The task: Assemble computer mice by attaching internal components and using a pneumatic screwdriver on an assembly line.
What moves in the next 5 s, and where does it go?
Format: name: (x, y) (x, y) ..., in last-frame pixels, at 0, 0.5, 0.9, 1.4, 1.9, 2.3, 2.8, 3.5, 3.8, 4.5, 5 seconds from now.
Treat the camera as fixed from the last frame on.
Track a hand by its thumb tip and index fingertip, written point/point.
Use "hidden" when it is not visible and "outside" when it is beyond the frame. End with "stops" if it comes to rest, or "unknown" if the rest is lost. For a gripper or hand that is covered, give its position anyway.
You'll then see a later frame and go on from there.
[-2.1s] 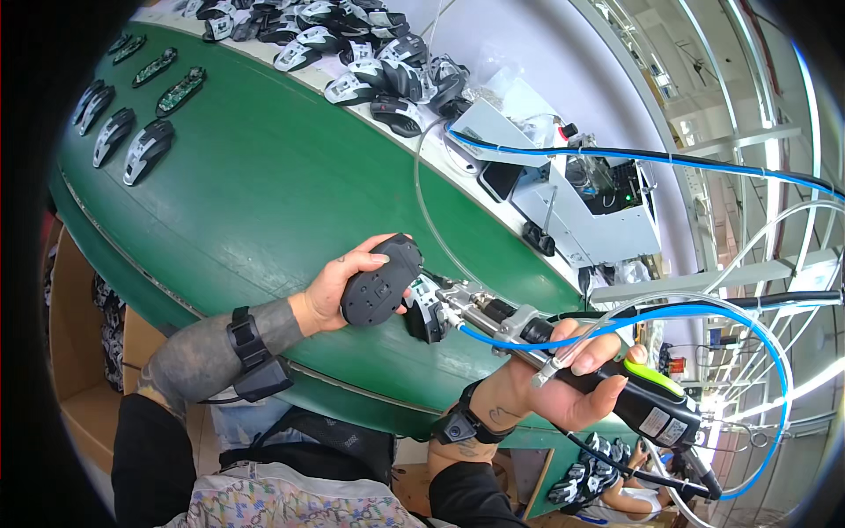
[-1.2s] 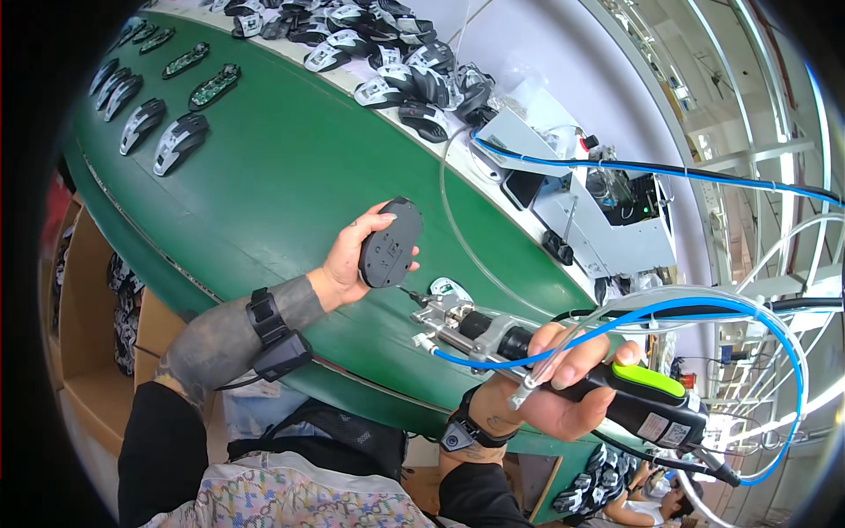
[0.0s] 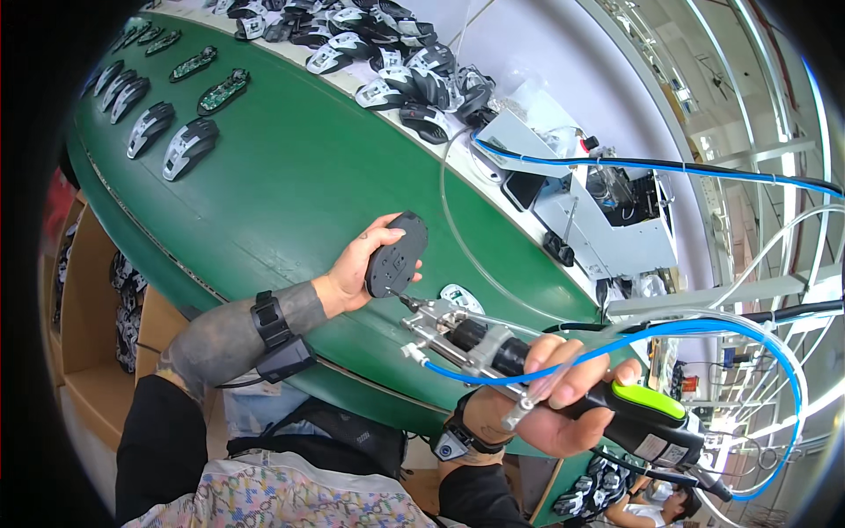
pneumatic screwdriver: (561, 387) (547, 380) (549, 383) (597, 364) (600, 362) (602, 360) (608, 380) (601, 381) (598, 381) (592, 366) (595, 366)
black and white mouse: (396, 255) (398, 263) (402, 267) (429, 301) stops
black and white mouse: (190, 148) (190, 148) (190, 148) (190, 148) (242, 76) (268, 114) (401, 257) (394, 288) (397, 292) (396, 269) (394, 273)
left hand: (395, 231)/(412, 219) (404, 242)/(422, 231) (405, 245)/(423, 235) (268, 189)/(271, 145) (242, 96)/(242, 63) (268, 131)/(270, 95) (408, 235)/(425, 216) (416, 284)/(440, 259) (416, 287)/(443, 266) (401, 253)/(430, 235) (402, 257)/(433, 242)
right hand: (612, 424)/(632, 371) (594, 417)/(618, 364) (590, 416)/(616, 366) (575, 357)/(595, 313) unknown

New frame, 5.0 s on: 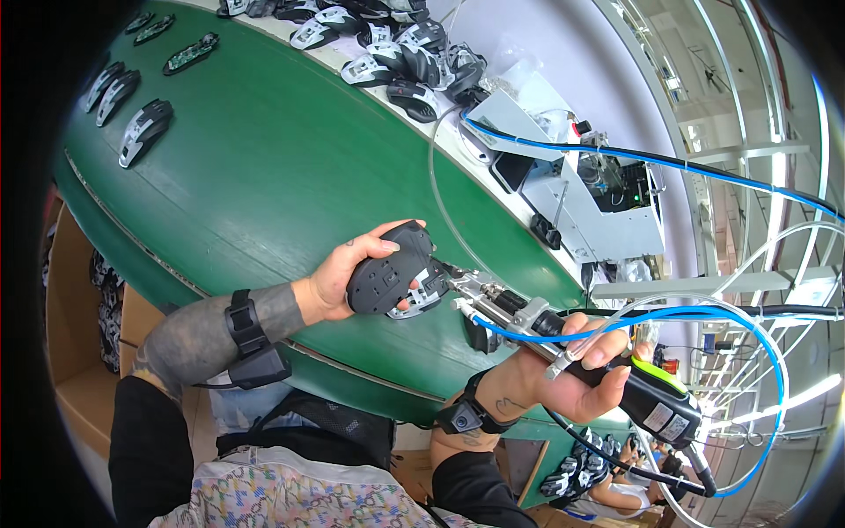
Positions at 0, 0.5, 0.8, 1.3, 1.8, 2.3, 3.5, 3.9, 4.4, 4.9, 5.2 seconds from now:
pneumatic screwdriver: (591, 359) (591, 374) (556, 371) (554, 368) (571, 401) (552, 387) (607, 378) (607, 364) (600, 370) (601, 371) (593, 369)
black and white mouse: (389, 268) (383, 251) (374, 239) (381, 246) (380, 253) (385, 265) (427, 263) stops
black and white mouse: (145, 132) (145, 132) (145, 132) (145, 132) (145, 132) (145, 132) (207, 53) (220, 54) (305, 168) (394, 256) (385, 261)
left hand: (390, 243)/(421, 227) (385, 226)/(408, 208) (376, 212)/(400, 196) (373, 216)/(401, 202) (383, 226)/(401, 213) (389, 239)/(408, 227) (204, 74)/(202, 39) (221, 75)/(224, 42) (309, 158)/(319, 126) (388, 246)/(409, 219) (391, 261)/(413, 236)
right hand: (627, 376)/(649, 345) (629, 400)/(656, 363) (591, 396)/(619, 349) (583, 393)/(613, 346) (613, 440)/(643, 388) (595, 426)/(624, 373) (599, 374)/(621, 335) (596, 356)/(618, 323) (617, 368)/(634, 340) (635, 394)/(657, 359) (628, 396)/(654, 357)

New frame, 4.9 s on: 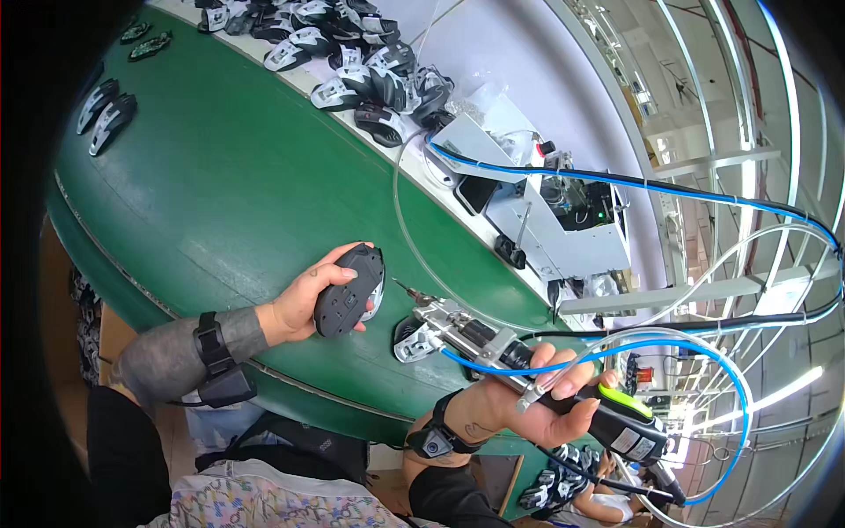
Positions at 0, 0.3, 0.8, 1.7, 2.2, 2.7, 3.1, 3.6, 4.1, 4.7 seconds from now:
pneumatic screwdriver: (561, 389) (553, 387) (552, 389) (548, 382) (549, 403) (513, 394) (520, 397) (536, 408) (514, 400) (548, 405)
black and white mouse: (349, 290) (348, 303) (351, 313) (345, 299) (333, 264) (331, 268) (332, 269) (329, 263) (340, 274) (341, 267)
left hand: (349, 273)/(370, 245) (353, 287)/(375, 262) (355, 297)/(383, 275) (347, 280)/(379, 258) (333, 241)/(353, 222) (328, 242)/(354, 222) (326, 242)/(355, 223) (332, 238)/(345, 224) (339, 251)/(357, 233) (344, 239)/(355, 217)
right hand: (597, 410)/(618, 374) (589, 412)/(614, 373) (585, 410)/(606, 375) (582, 399)/(601, 364) (585, 429)/(606, 384) (543, 428)/(569, 371) (547, 424)/(572, 375) (573, 435)/(596, 386) (541, 433)/(570, 383) (567, 432)/(592, 376)

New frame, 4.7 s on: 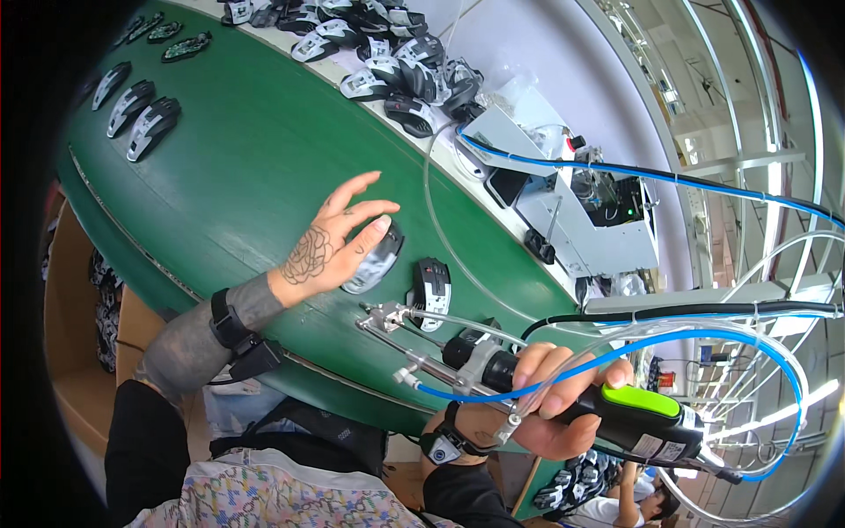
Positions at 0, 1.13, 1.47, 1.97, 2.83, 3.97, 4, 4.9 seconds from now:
pneumatic screwdriver: (574, 400) (575, 370) (577, 363) (579, 364) (570, 327) (590, 379) (586, 378) (590, 396)
black and white mouse: (374, 257) (398, 264) stops
black and white mouse: (153, 128) (201, 46) (203, 41) (227, 78) (328, 193) (377, 249) (377, 250) (411, 297)
left hand: (377, 230)/(389, 208) (193, 79)/(200, 34) (185, 68)/(209, 30) (214, 106)/(239, 69) (337, 177)/(326, 145) (353, 267)/(365, 217) (352, 268)/(364, 218) (402, 261)/(422, 253)
right hand: (591, 428)/(619, 373) (566, 364)/(597, 324) (570, 354)/(598, 318) (569, 356)/(600, 316) (546, 305)/(566, 281) (609, 382)/(613, 343) (606, 380)/(611, 341) (627, 429)/(638, 387)

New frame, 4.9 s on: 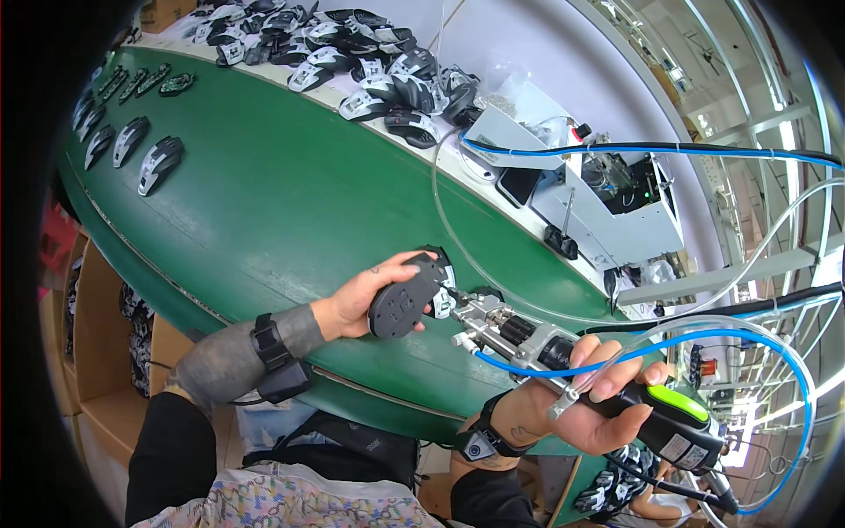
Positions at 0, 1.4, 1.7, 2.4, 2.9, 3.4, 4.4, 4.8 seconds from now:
pneumatic screwdriver: (607, 387) (599, 380) (605, 379) (606, 376) (599, 391) (559, 388) (560, 388) (552, 388)
black and white mouse: (404, 296) (394, 283) (399, 290) (399, 294) (383, 252) (381, 258) (389, 269) (386, 269)
left hand: (410, 266)/(432, 257) (396, 251)/(424, 240) (400, 262)/(428, 248) (402, 268)/(432, 251) (378, 225)/(400, 207) (373, 229)/(401, 209) (384, 243)/(401, 225) (379, 242)/(397, 224)
right hand: (650, 421)/(659, 373) (640, 405)/(650, 361) (643, 403)/(650, 362) (640, 391)/(645, 353) (635, 418)/(643, 366) (603, 417)/(607, 365) (601, 427)/(606, 369) (595, 428)/(597, 369)

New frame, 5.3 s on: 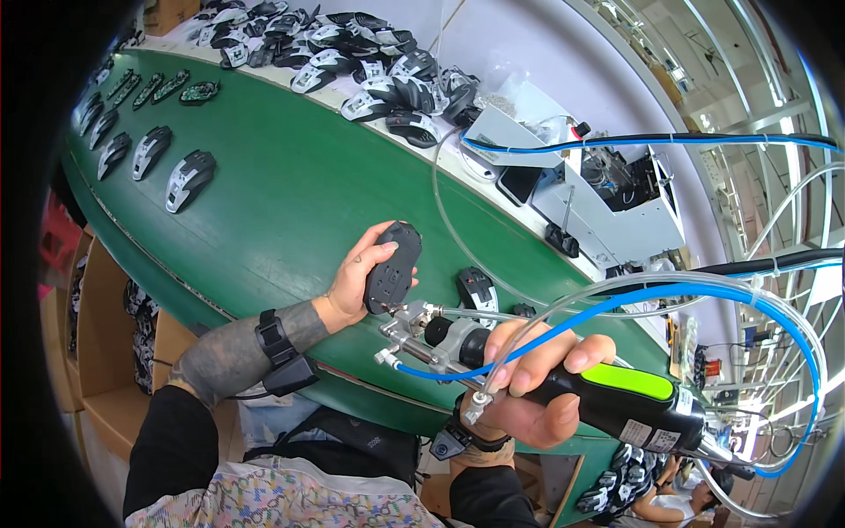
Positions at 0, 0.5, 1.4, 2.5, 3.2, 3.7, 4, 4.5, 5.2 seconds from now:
pneumatic screwdriver: (548, 378) (546, 375) (570, 325) (561, 325) (549, 317) (552, 321) stops
black and white mouse: (392, 268) (393, 268) (388, 220) (391, 250) (396, 252) (398, 256) (396, 254) (395, 258) (397, 262)
left hand: (389, 248)/(405, 227) (387, 241)/(404, 228) (398, 245)/(398, 209) (374, 268)/(403, 240) (373, 272)/(404, 240) (374, 272)/(404, 237) (374, 272)/(400, 232) (368, 281)/(399, 241) (360, 281)/(394, 245)
right hand: (580, 409)/(584, 356) (576, 408)/(580, 353) (528, 308)/(535, 310) (465, 319)/(527, 316) (449, 319)/(479, 311) unknown

